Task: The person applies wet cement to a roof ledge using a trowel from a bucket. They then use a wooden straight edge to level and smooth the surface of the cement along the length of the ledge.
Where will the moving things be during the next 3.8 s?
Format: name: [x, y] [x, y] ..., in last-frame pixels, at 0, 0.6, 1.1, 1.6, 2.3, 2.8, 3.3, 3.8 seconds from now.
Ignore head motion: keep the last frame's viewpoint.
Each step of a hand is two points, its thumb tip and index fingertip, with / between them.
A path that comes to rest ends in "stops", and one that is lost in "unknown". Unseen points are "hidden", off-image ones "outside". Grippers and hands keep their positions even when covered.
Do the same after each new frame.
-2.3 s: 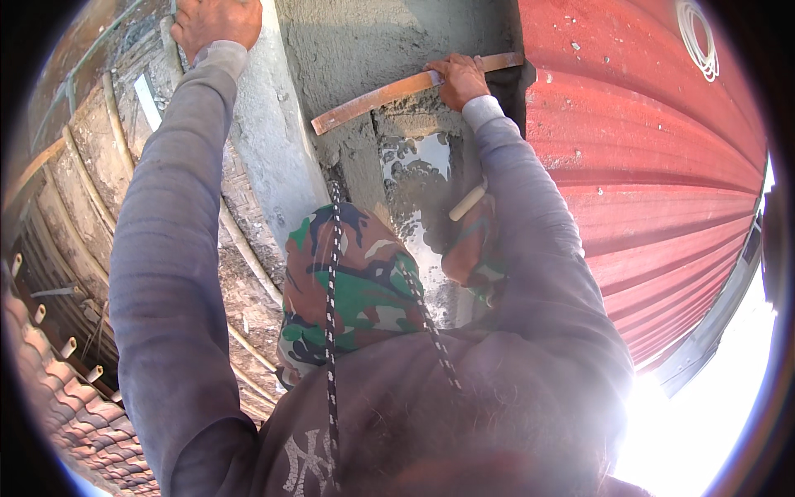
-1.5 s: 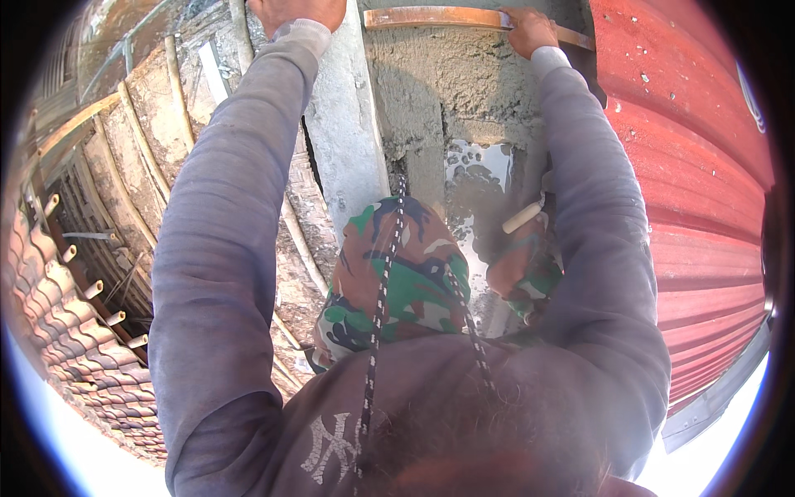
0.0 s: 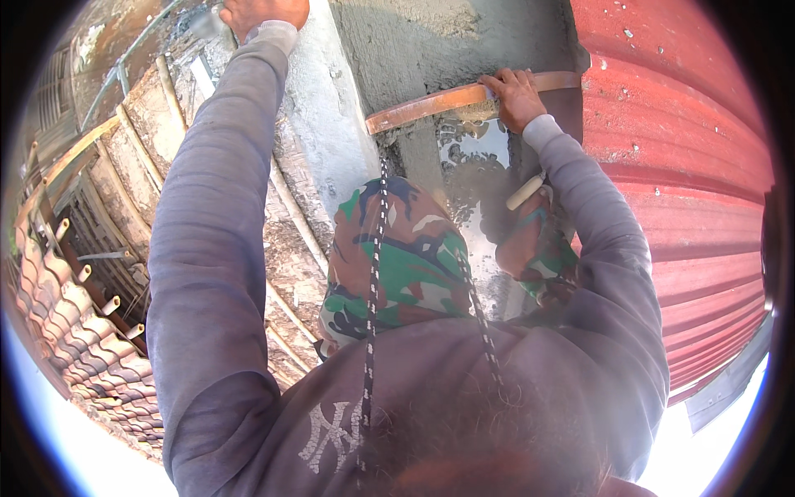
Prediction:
wooden straight edge: [475, 93] [486, 139] [501, 81] [565, 69] [488, 225] [483, 230] stops
metal trowel with wooden handle: [538, 181] [538, 181] [538, 181] [538, 181] [538, 181] [545, 166] [519, 176] [497, 138]
right hand: [508, 98]/[484, 78] [510, 144]/[490, 123] [525, 90]/[512, 68] [516, 108]/[537, 80] [472, 245]/[485, 234] [522, 170]/[537, 177] [507, 187]/[518, 188] [500, 156]/[499, 155]

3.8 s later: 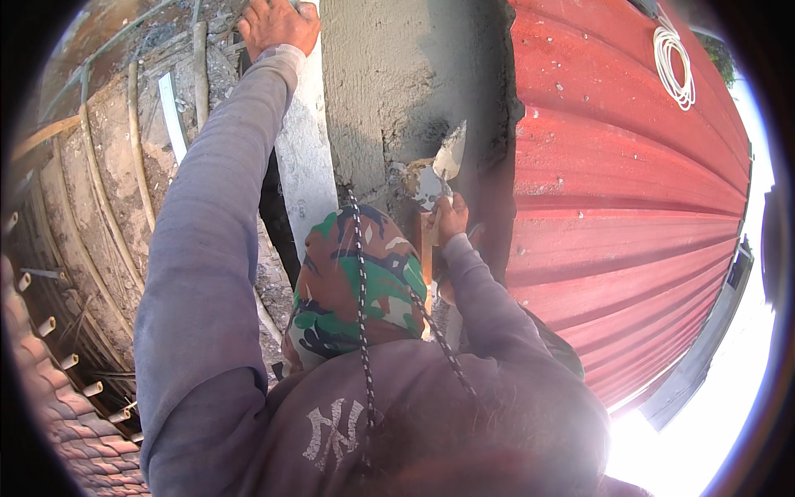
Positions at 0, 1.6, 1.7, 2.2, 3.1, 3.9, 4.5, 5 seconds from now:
metal trowel with wooden handle: [445, 176] [493, 35] [501, 42] [488, 38] [486, 83] [485, 52] [447, 29] outside
right hand: [440, 197]/[439, 197] [486, 41]/[488, 45] [496, 50]/[499, 54] [488, 47]/[487, 54] [484, 90]/[483, 95] [487, 58]/[485, 65] [443, 42]/[445, 46] outside

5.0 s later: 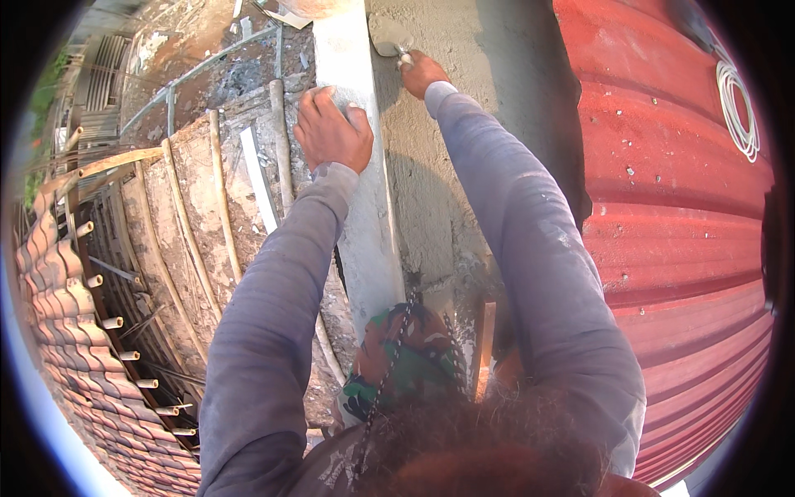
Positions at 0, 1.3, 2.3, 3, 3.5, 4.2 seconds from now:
metal trowel with wooden handle: [399, 51] [468, 21] [537, 32] [530, 46] [550, 69] [435, 164]
right hand: [404, 64]/[411, 58] [475, 28]/[481, 23] [535, 33]/[537, 38] [527, 47]/[524, 52] [546, 72]/[549, 73] [447, 187]/[453, 176]

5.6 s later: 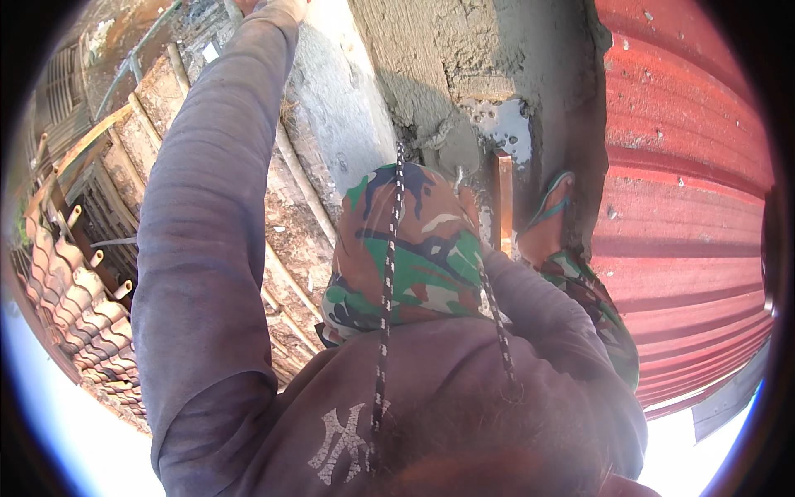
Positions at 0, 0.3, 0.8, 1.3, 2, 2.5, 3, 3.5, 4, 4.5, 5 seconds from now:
metal trowel with wooden handle: [457, 174] [426, 139] [421, 41] [435, 133] [434, 29] [389, 24] outside outside [387, 14] [434, 126] [446, 163]
right hand: [439, 199]/[452, 193] [416, 173]/[428, 158] [433, 54]/[438, 67] [444, 147]/[456, 149] [450, 42]/[461, 36] [393, 32]/[407, 43] outside outside/[396, 4] [391, 21]/[408, 33] [441, 147]/[453, 146] [448, 187]/[460, 182]

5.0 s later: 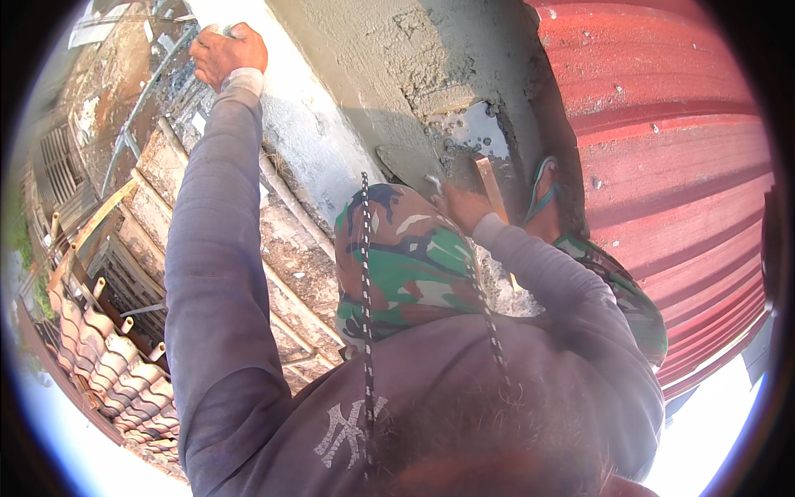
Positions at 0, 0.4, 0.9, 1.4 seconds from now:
metal trowel with wooden handle: [431, 180] [434, 59] [514, 72] [534, 96]
right hand: [437, 202]/[449, 195] [436, 76]/[450, 78] [512, 75]/[512, 87] [531, 98]/[527, 110]

